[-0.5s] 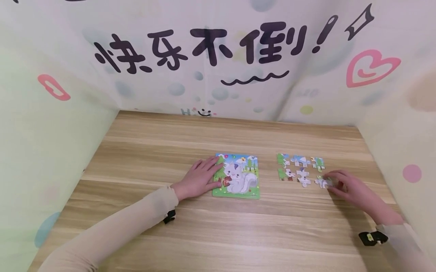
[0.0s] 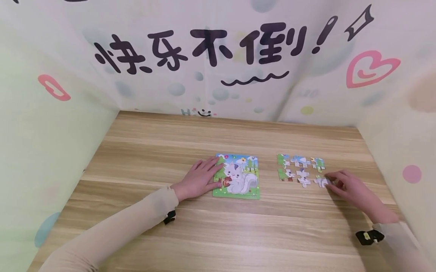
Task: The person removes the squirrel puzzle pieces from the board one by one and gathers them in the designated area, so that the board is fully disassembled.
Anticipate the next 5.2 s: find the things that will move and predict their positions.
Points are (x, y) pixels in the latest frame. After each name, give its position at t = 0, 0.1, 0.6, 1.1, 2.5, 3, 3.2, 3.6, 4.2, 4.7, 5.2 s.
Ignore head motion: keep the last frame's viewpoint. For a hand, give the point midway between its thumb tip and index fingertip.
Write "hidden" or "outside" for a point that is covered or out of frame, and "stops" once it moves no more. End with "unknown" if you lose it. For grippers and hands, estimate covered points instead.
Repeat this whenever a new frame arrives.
right hand: (325, 182) (324, 181) (323, 180) (300, 177) (226, 186) (222, 186) stops

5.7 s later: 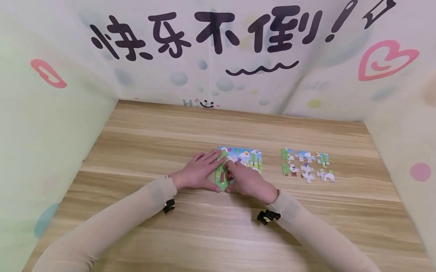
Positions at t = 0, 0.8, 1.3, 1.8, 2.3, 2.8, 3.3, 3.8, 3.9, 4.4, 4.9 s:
corner puzzle piece with tree stump: (224, 180) (224, 180) (224, 179) (226, 176) (257, 183) (290, 191) (295, 191) (293, 189) stops
right hand: (224, 180) (223, 180) (223, 180) (226, 177) (257, 184) (289, 193) (295, 192) (293, 192) (293, 192) (280, 188) (254, 185)

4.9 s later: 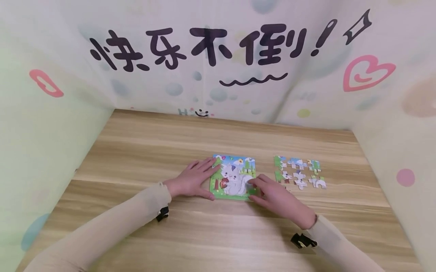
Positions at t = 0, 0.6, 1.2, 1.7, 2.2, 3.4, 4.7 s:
puzzle piece with squirrel body: (232, 190) (232, 190) (232, 189) (232, 189) (232, 189) (232, 188) (261, 197)
right hand: (248, 191) (235, 191) (235, 191) (235, 190) (235, 190) (235, 189) (265, 197)

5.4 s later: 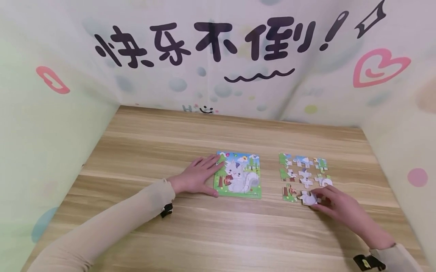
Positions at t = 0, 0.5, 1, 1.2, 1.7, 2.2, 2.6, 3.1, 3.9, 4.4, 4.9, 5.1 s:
right hand: (310, 200) (311, 199) (310, 197) (309, 195) (303, 193) (311, 199) (311, 196) (280, 190) (250, 187) stops

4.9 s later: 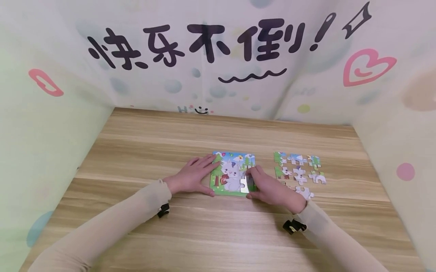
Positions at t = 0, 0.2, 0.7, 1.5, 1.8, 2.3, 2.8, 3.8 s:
corner puzzle piece with tail and grass: (247, 185) (247, 185) (247, 185) (272, 192) (291, 193) (318, 194) (325, 195) hidden
right hand: (245, 184) (245, 184) (247, 185) (272, 191) (290, 192) (318, 194) (326, 197) unknown

